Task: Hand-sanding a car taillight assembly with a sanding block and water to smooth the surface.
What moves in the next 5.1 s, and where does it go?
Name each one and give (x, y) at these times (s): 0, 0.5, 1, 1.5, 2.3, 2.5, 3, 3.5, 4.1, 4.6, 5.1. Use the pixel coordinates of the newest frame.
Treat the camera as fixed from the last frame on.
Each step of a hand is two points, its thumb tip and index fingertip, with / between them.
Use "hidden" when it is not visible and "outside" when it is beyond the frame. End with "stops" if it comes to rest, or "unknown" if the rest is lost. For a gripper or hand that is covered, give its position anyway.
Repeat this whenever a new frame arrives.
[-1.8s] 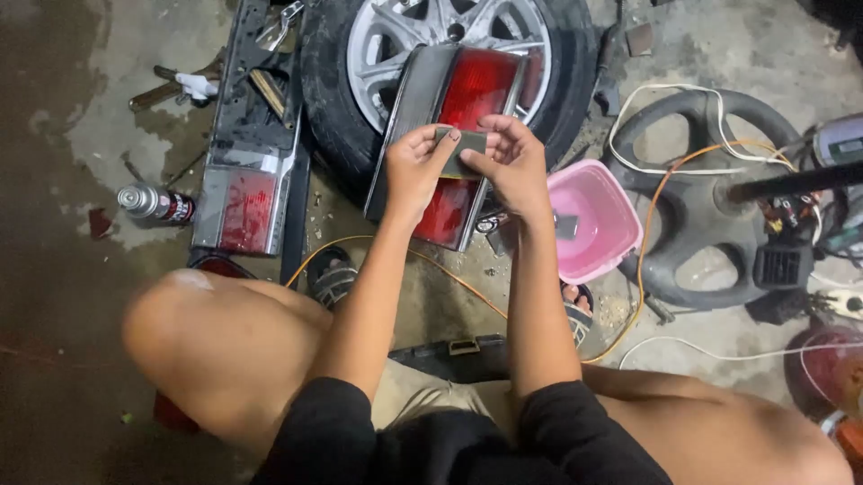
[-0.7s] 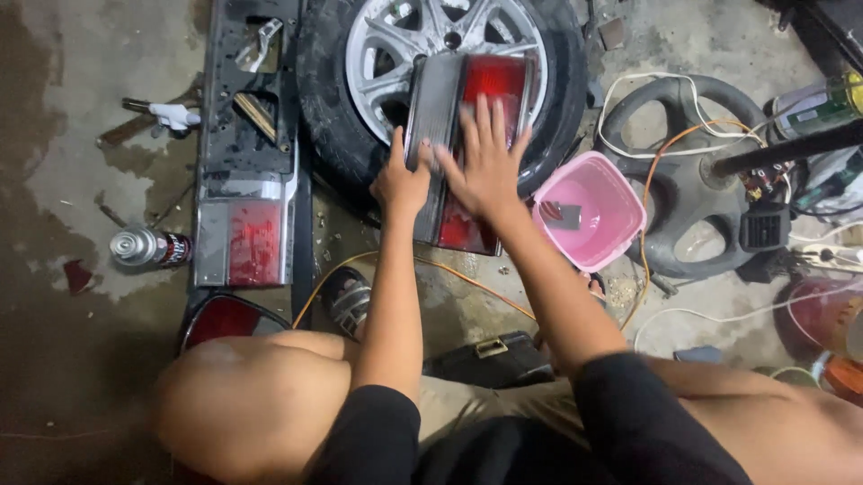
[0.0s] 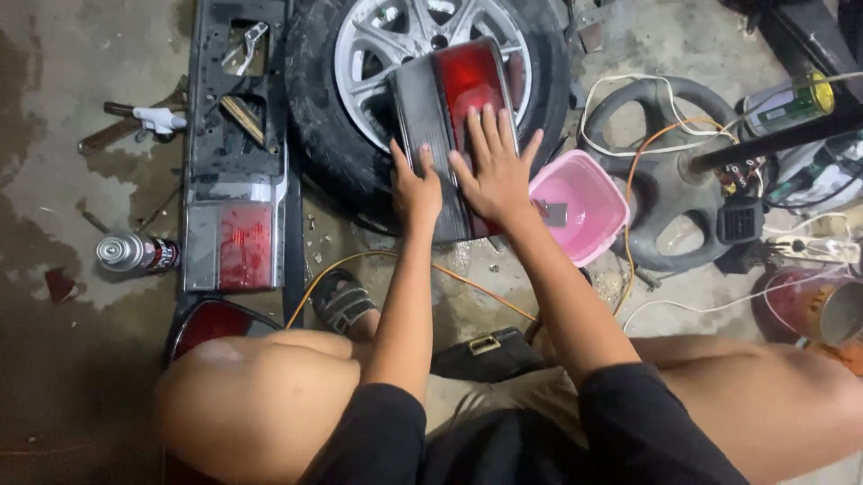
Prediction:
red and clear taillight assembly: (458, 137) (468, 146) (463, 149) (469, 149) (472, 150) (470, 144) (474, 145) (474, 148) (475, 141) (473, 147) (475, 148)
left hand: (424, 149)/(394, 140) (463, 145)/(421, 121) (456, 144)/(418, 123) (452, 114)/(457, 81) (451, 112)/(455, 83) (450, 109)/(454, 80) (449, 113)/(454, 84) (451, 113)/(456, 84) (460, 106)/(454, 77) (456, 109)/(451, 82) (459, 111)/(453, 85)
right hand: (450, 157)/(468, 113) (454, 156)/(477, 119) (457, 148)/(463, 114) (448, 131)/(464, 91) (463, 224)/(479, 176) (445, 140)/(462, 98) (448, 139)/(461, 102) (452, 170)/(470, 127) (462, 271)/(483, 219) (456, 261)/(478, 210) (467, 227)/(488, 179)

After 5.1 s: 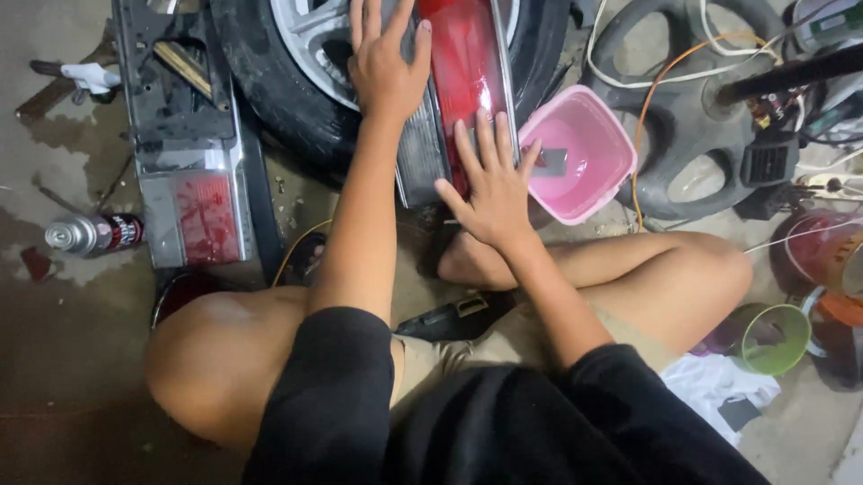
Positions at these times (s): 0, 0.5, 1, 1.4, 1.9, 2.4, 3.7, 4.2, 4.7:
left hand: (425, 28)/outside (424, 23)/outside (425, 32)/outside (439, 31)/outside (446, 28)/outside (446, 37)/outside (444, 39)/outside (441, 28)/outside (440, 31)/outside
right hand: (437, 182)/(461, 121) (448, 243)/(469, 181) (443, 196)/(465, 132) (435, 189)/(458, 123) (440, 186)/(463, 122) (449, 241)/(471, 180) (448, 243)/(469, 182) (447, 222)/(465, 164) (448, 197)/(462, 139)

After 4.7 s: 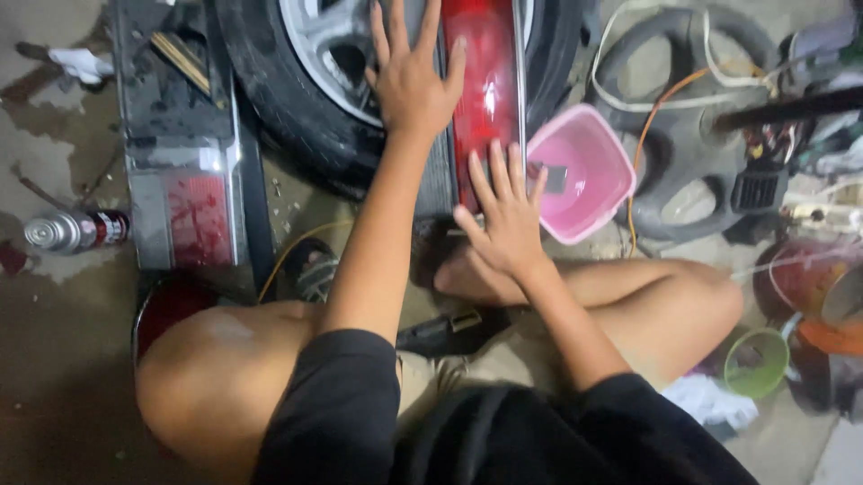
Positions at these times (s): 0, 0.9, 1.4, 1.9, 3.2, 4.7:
left hand: (460, 49)/outside (444, 52)/(436, 9) (430, 58)/(429, 27) (420, 57)/(428, 26) (420, 58)/(432, 23) (434, 51)/(434, 27)
right hand: (457, 212)/(474, 156) (448, 213)/(468, 153) (452, 223)/(468, 160) (445, 57)/(464, 1) (436, 172)/(457, 113) (422, 99)/(444, 42)

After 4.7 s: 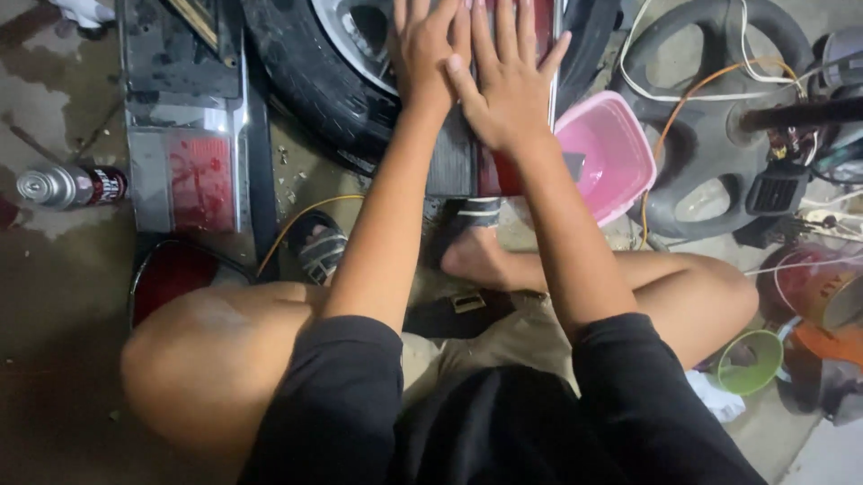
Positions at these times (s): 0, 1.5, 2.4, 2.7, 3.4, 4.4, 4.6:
red and clear taillight assembly: (488, 73) (485, 57) (489, 57) (492, 54) (482, 61) (471, 56) (464, 54)
dark gray sanding block: hidden hidden hidden (535, 206) (548, 192) (434, 152) (430, 141)
left hand: (467, 12)/outside (469, 4)/outside (472, 6)/outside (481, 82)/(478, 26) (538, 83)/(542, 25) (418, 156)/(434, 138) (424, 161)/(439, 125)
right hand: (449, 65)/(477, 3) (476, 22)/outside (490, 233)/(503, 175) (549, 222)/(544, 194) (561, 192)/(556, 176) (475, 135)/(475, 130) (504, 89)/(517, 78)

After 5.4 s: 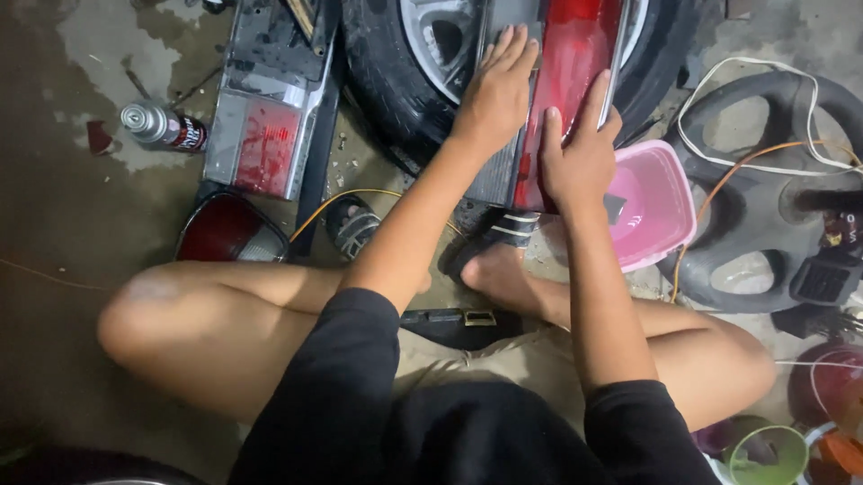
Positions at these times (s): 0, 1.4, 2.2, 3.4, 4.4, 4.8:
left hand: (525, 77)/(535, 43) (514, 71)/(528, 44) outside (552, 87)/(521, 14) (534, 196)/(512, 131) (556, 130)/(525, 62)

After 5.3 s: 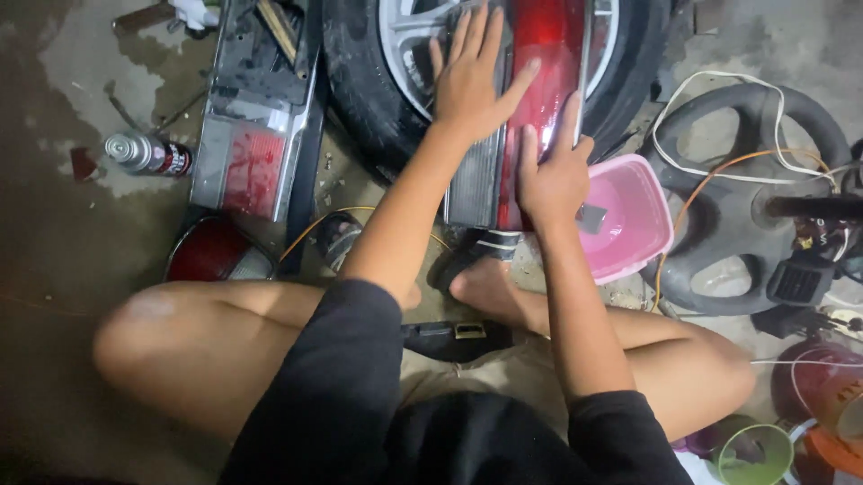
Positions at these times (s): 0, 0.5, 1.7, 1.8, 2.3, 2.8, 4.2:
left hand: (532, 70)/(496, 11) (521, 52)/(495, 1) (538, 40)/outside (531, 88)/(502, 19) (528, 142)/(502, 80) (526, 152)/(503, 90) (513, 275)/(480, 209)

